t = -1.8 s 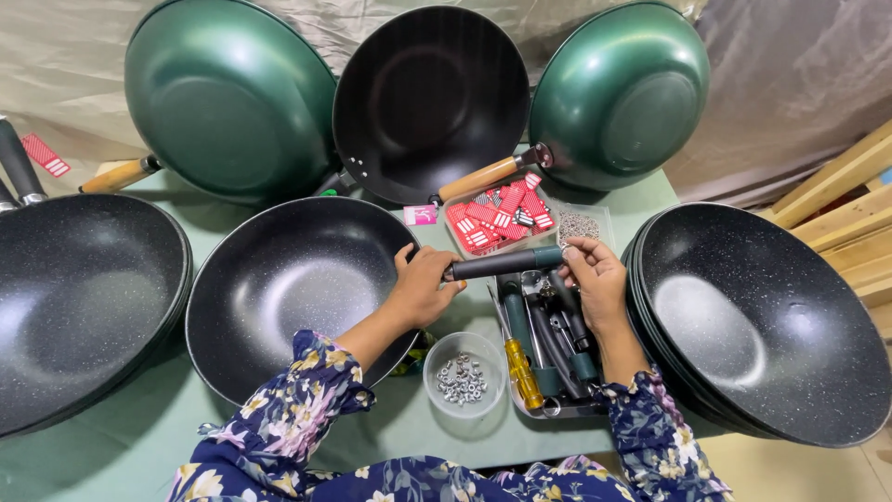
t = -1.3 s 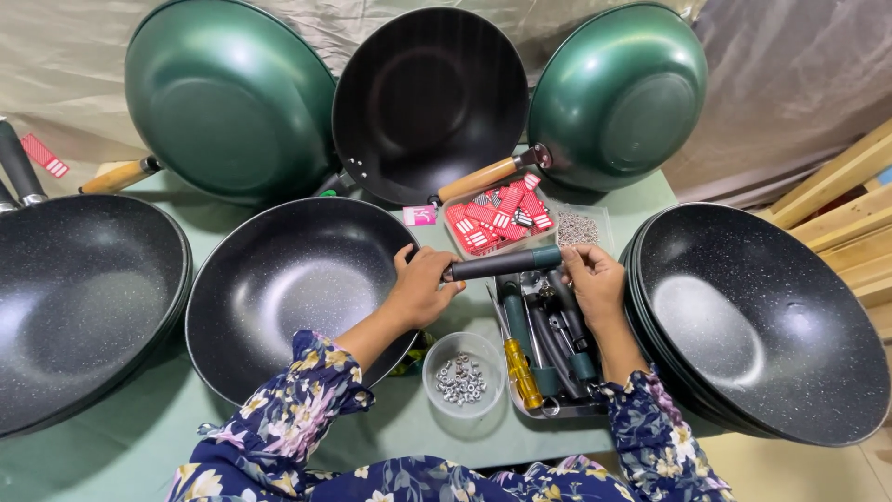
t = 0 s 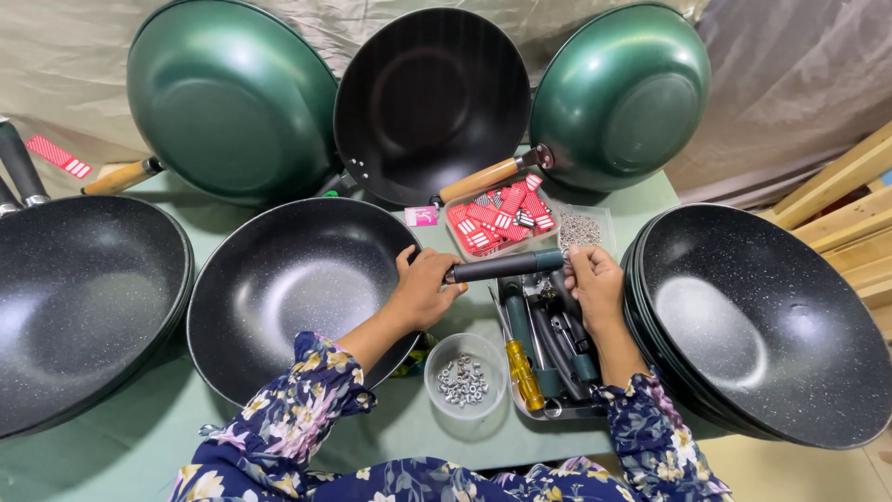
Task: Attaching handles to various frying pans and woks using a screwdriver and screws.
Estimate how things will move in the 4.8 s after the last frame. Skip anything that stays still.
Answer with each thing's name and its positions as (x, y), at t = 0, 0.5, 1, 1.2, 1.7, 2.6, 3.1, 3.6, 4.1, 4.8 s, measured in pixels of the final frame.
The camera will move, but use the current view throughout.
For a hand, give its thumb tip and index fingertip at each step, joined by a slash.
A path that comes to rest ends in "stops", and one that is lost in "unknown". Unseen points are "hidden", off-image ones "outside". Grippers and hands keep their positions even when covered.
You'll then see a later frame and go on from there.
black speckled wok with green-tipped handle: (307, 301) (306, 301) (306, 301) (306, 300) (305, 301) (306, 301) (306, 299) (305, 300) (304, 296) (309, 275)
left hand: (464, 287)/(460, 267) (464, 286)/(459, 267) (466, 288)/(462, 268) (465, 286)/(459, 265) (463, 286)/(458, 266) (463, 290)/(461, 270) (464, 289)/(461, 271) (463, 291)/(459, 269) (469, 283)/(459, 270) (556, 151)/(561, 178)
right hand: (574, 249)/(568, 255) (572, 258)/(568, 250) (567, 248)/(567, 265) (570, 255)/(569, 246) (570, 256)/(569, 246) (571, 245)/(569, 272) (567, 244)/(571, 273) (574, 257)/(566, 273) (593, 236)/(595, 238) (582, 184)/(582, 187)

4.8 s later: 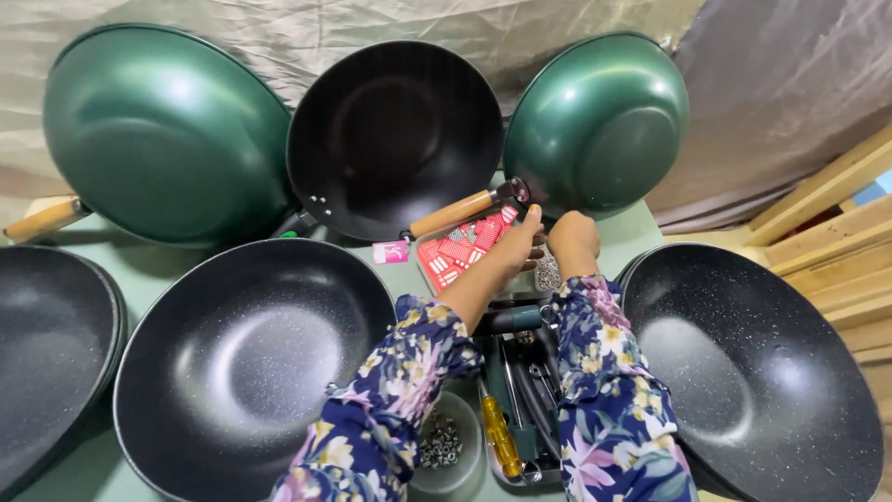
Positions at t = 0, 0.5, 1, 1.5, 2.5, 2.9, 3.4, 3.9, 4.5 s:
short silver ball chain: hidden hidden (548, 233) (549, 238) (532, 210) (479, 217) hidden hidden hidden
left hand: (536, 204)/(542, 227) (538, 215)/(536, 241) (539, 225)/(537, 223) (540, 242)/(547, 233) (526, 219)/(530, 206) (475, 230)/(479, 223) (459, 254)/(462, 248) (462, 245)/(460, 244) (460, 245)/(460, 244)
right hand: (565, 232)/(565, 233) (560, 251)/(561, 254) (559, 234)/(559, 235) (563, 229)/(561, 229) (543, 209)/(533, 205) (487, 217)/(477, 211) (472, 246)/(480, 244) (470, 243)/(480, 246) (482, 252)/(486, 250)

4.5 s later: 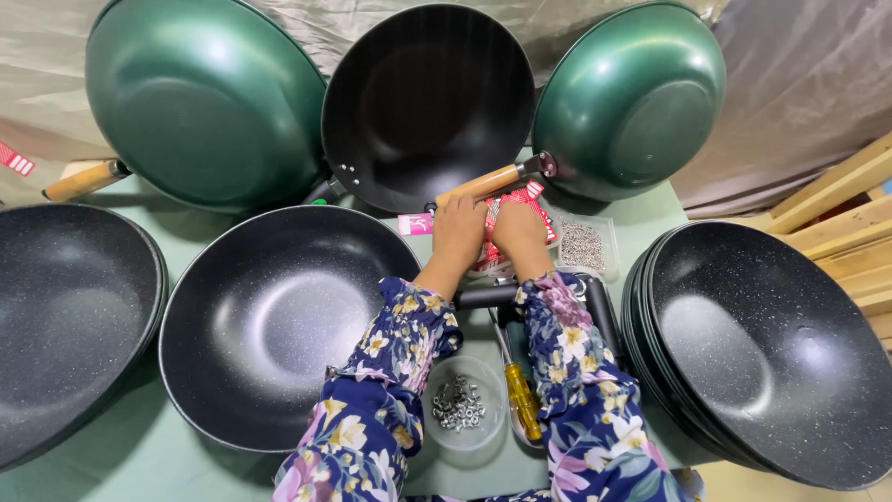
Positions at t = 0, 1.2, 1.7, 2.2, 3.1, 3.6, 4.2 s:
short silver ball chain: hidden (414, 321) (423, 354) (425, 351) (414, 333) stops
red and white striped tag: hidden (411, 340) (427, 374) (426, 369) (410, 329) stops
left hand: (480, 215)/(481, 213) (402, 326)/(414, 309) (412, 365)/(419, 365) (410, 359)/(420, 361) (410, 352)/(414, 324) stops
right hand: (504, 222)/(507, 220) (419, 325)/(403, 312) (430, 347)/(414, 334) stops

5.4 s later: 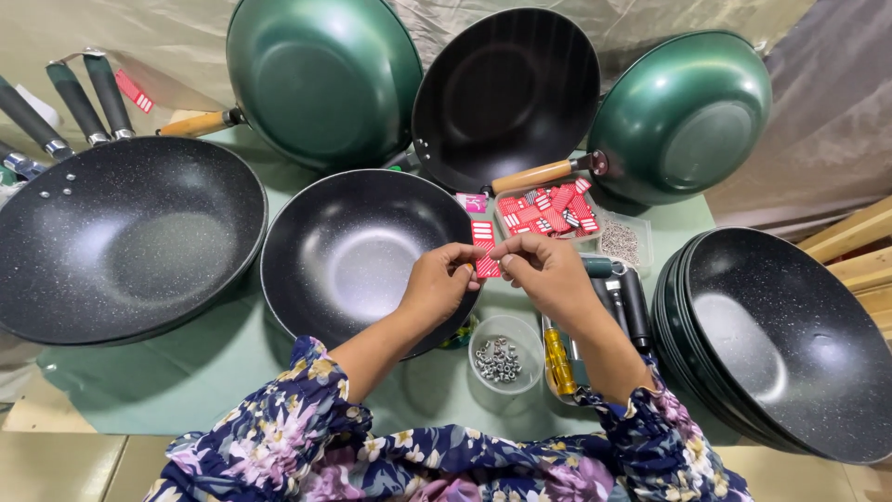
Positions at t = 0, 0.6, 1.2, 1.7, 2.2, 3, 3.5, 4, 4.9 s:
left hand: (466, 265)/(483, 251) (466, 263)/(482, 249) (471, 269)/(484, 251) (476, 273)/(486, 251) (479, 271)/(487, 249) stops
right hand: (508, 262)/(493, 256) (504, 265)/(490, 258) (510, 259)/(497, 253) (506, 262)/(491, 254) (503, 270)/(487, 255) (496, 270)/(494, 252) (497, 260)/(498, 250) (499, 265)/(497, 253) (489, 262)/(485, 259)

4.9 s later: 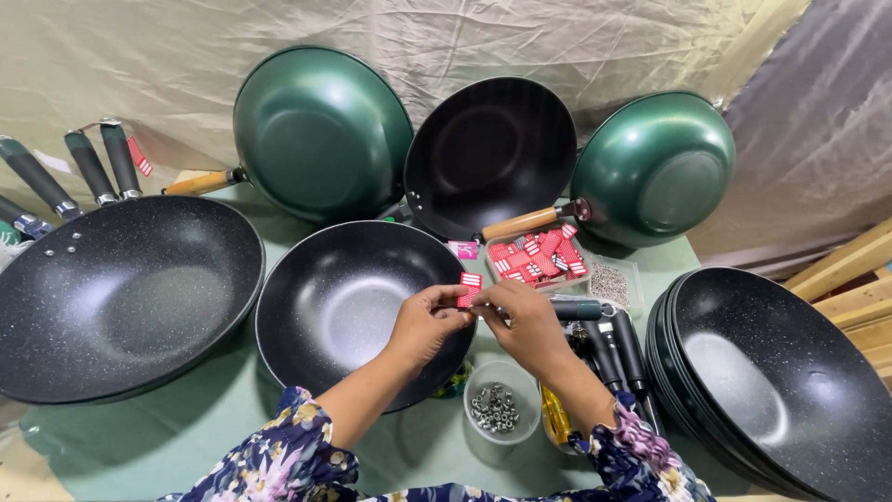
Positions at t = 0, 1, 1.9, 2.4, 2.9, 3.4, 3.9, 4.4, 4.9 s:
short silver ball chain: (472, 308) (480, 290) (471, 288) (467, 288) (499, 291) (579, 316) (602, 321) (605, 310) (611, 306)
red and white striped tag: (468, 290) (464, 318) (473, 320) (476, 317) (485, 305) (575, 333) hidden hidden hidden
left hand: (475, 319)/(468, 289) (469, 296)/(474, 291) (453, 285)/(459, 284) (453, 287)/(458, 288) (488, 284)/(493, 282) (568, 320)/(573, 316) (603, 322)/(603, 318) (604, 306)/(602, 303) (607, 304)/(606, 302)
right hand: (478, 306)/(474, 303) (489, 292)/(486, 286) (484, 285)/(480, 280) (477, 285)/(474, 279) (512, 285)/(511, 277) (591, 316)/(592, 307) (601, 326)/(603, 321) (602, 314)/(607, 309) (605, 313)/(618, 302)

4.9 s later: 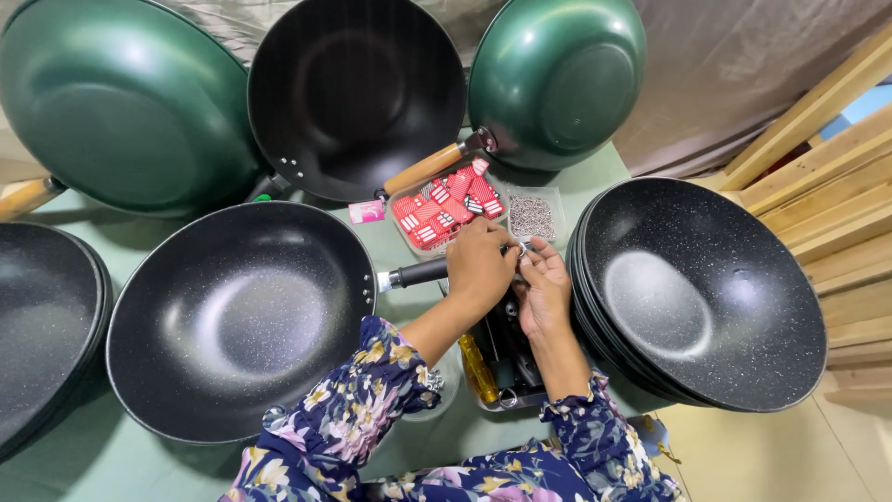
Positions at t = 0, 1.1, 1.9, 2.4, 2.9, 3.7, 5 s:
left hand: (515, 250)/(514, 248) (519, 252)/(515, 246) (512, 247)/(516, 244) (513, 250)/(518, 243) (512, 249)/(518, 227) (514, 250)/(517, 226) (514, 246)/(516, 241)
right hand: (520, 257)/(533, 241) (520, 256)/(523, 243) (519, 253)/(519, 250) (522, 250)/(520, 251) (522, 251)/(524, 254) stops

